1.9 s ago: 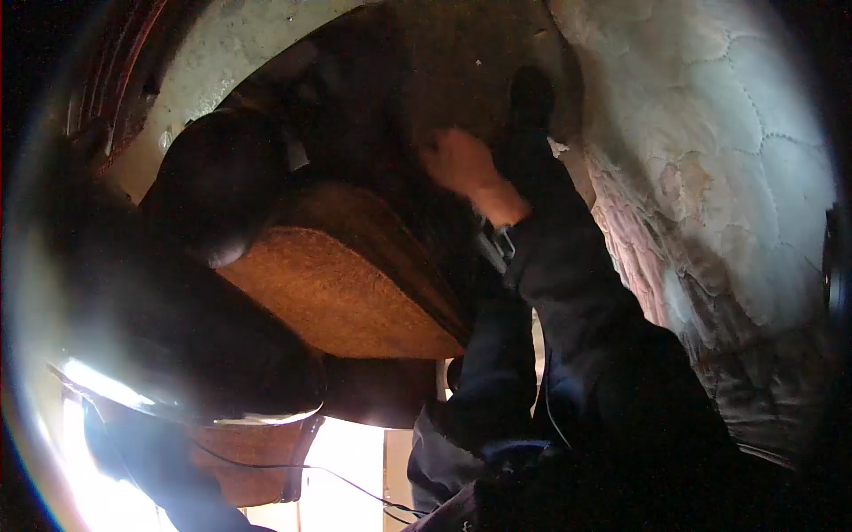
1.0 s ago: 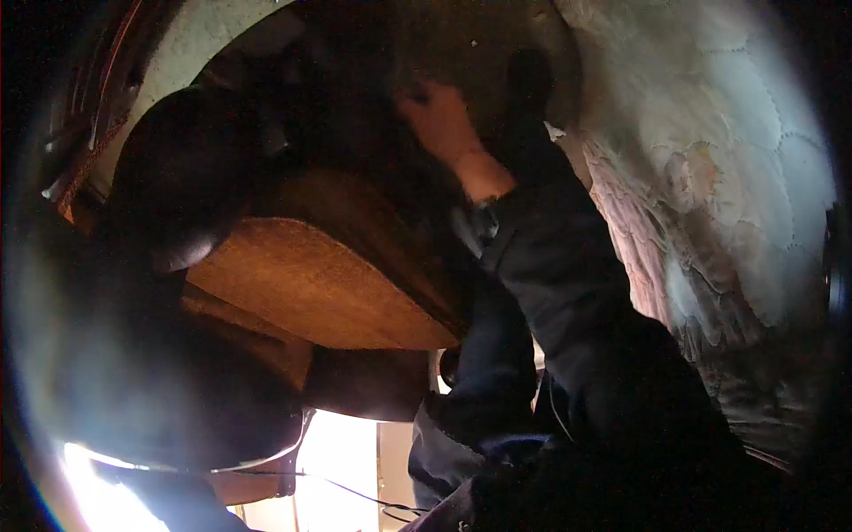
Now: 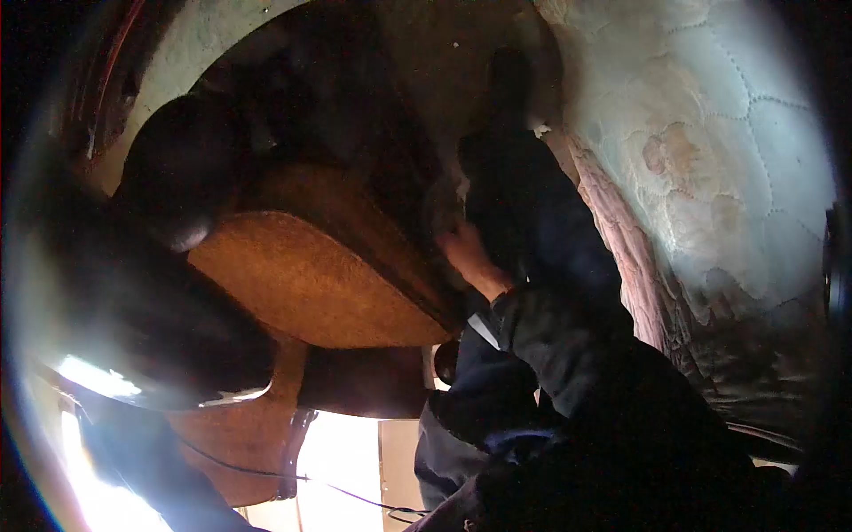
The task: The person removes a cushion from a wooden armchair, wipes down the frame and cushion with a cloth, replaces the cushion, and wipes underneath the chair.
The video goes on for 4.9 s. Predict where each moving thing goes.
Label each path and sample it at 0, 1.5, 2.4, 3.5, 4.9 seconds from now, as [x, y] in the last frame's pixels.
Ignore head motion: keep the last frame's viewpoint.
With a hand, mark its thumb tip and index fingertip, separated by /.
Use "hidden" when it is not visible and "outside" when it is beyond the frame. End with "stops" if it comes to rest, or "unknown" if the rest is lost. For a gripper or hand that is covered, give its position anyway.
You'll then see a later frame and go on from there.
dark cleaning cloth: [443, 213] [441, 193] [471, 255] [421, 196] [483, 252]
left hand: [106, 375]/[82, 373] [168, 427]/[125, 441] [339, 278]/[284, 269] stops
right hand: [440, 224]/[439, 205] [438, 191]/[438, 176] [468, 247]/[470, 242] [427, 190]/[424, 175] [482, 264]/[477, 257]

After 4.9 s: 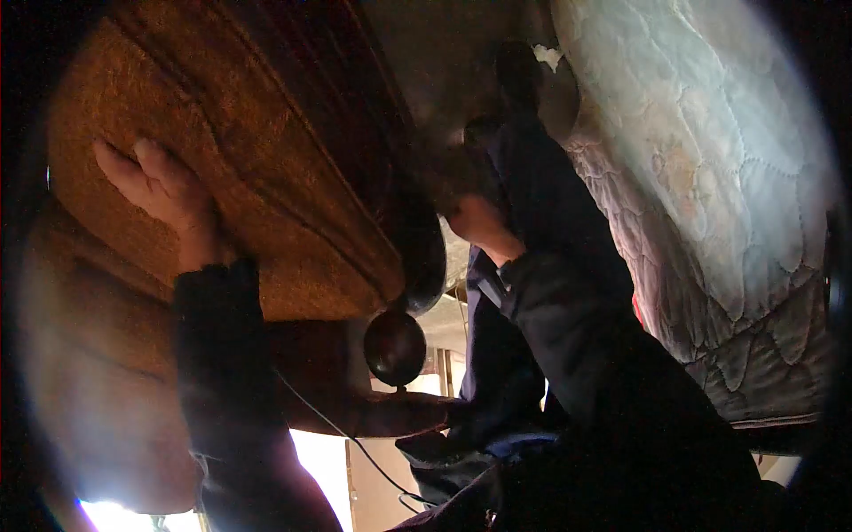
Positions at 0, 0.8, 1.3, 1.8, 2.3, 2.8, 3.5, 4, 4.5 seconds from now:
dark cleaning cloth: [446, 184] [386, 89] [424, 186] [401, 140] [474, 197] [413, 157] [439, 172] [437, 193] [428, 183]
right hand: [444, 200]/[438, 192] [386, 112]/[399, 84] [420, 182]/[432, 172] [400, 149]/[418, 136] [459, 207]/[470, 203] [412, 147]/[413, 143] [432, 180]/[441, 179] [434, 184]/[442, 180] [424, 174]/[433, 170]

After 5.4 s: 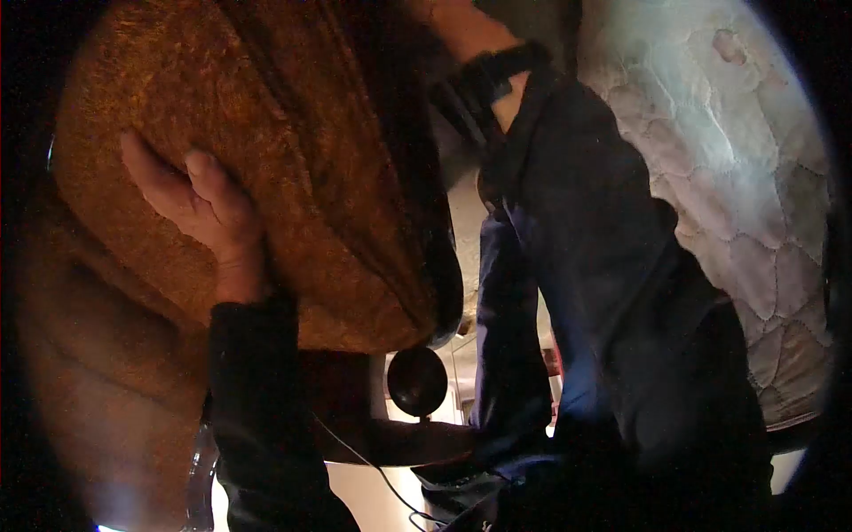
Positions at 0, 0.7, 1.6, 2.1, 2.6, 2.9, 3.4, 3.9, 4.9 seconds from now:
dark cleaning cloth: [415, 33] [434, 113] outside outside outside outside [454, 164] [458, 173] [462, 243]
left hand: [201, 144]/[137, 131] [195, 144]/[128, 136] [189, 143]/[126, 134] [190, 142]/[131, 128] [191, 140]/[131, 129] [192, 142]/[133, 131] [200, 140]/[136, 124] [204, 155]/[144, 133] [169, 120]/[122, 110]
right hand: [402, 18]/[414, 7] [414, 75]/[424, 69] outside outside outside outside [445, 159]/[456, 131] [461, 152]/[461, 142] [470, 259]/[465, 240]

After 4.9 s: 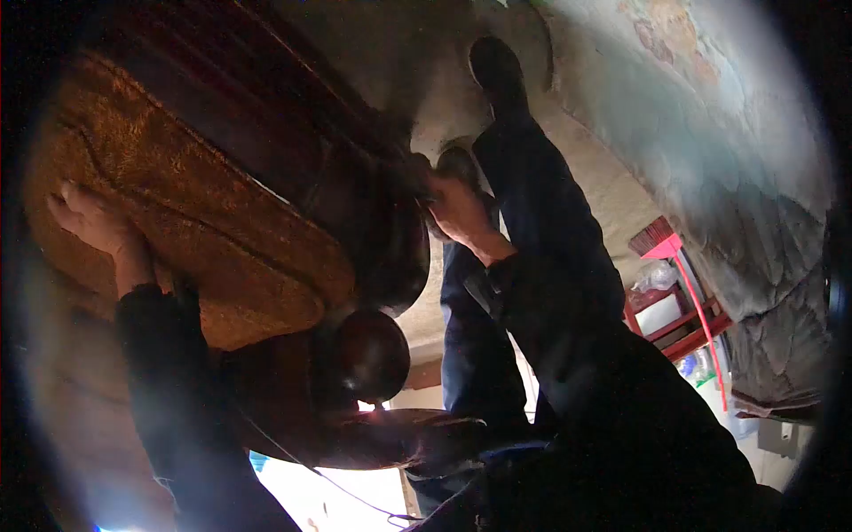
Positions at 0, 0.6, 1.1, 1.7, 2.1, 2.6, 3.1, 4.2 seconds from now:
dark cleaning cloth: [421, 184] [428, 165] [415, 168] [410, 122] [382, 141] [399, 143] [387, 123] [390, 152]
left hand: [80, 182]/[60, 191] [81, 183]/[64, 190] [77, 182]/[80, 184] [87, 180]/[75, 182] [78, 182]/[64, 195] [80, 186]/[65, 190] [87, 179]/[67, 191] [101, 180]/[95, 187]
right hand: [436, 199]/[423, 179] [429, 187]/[427, 183] [419, 178]/[416, 169] [388, 138]/[393, 123] [374, 154]/[374, 144] [392, 159]/[396, 152] [392, 159]/[389, 139] [386, 158]/[379, 130]

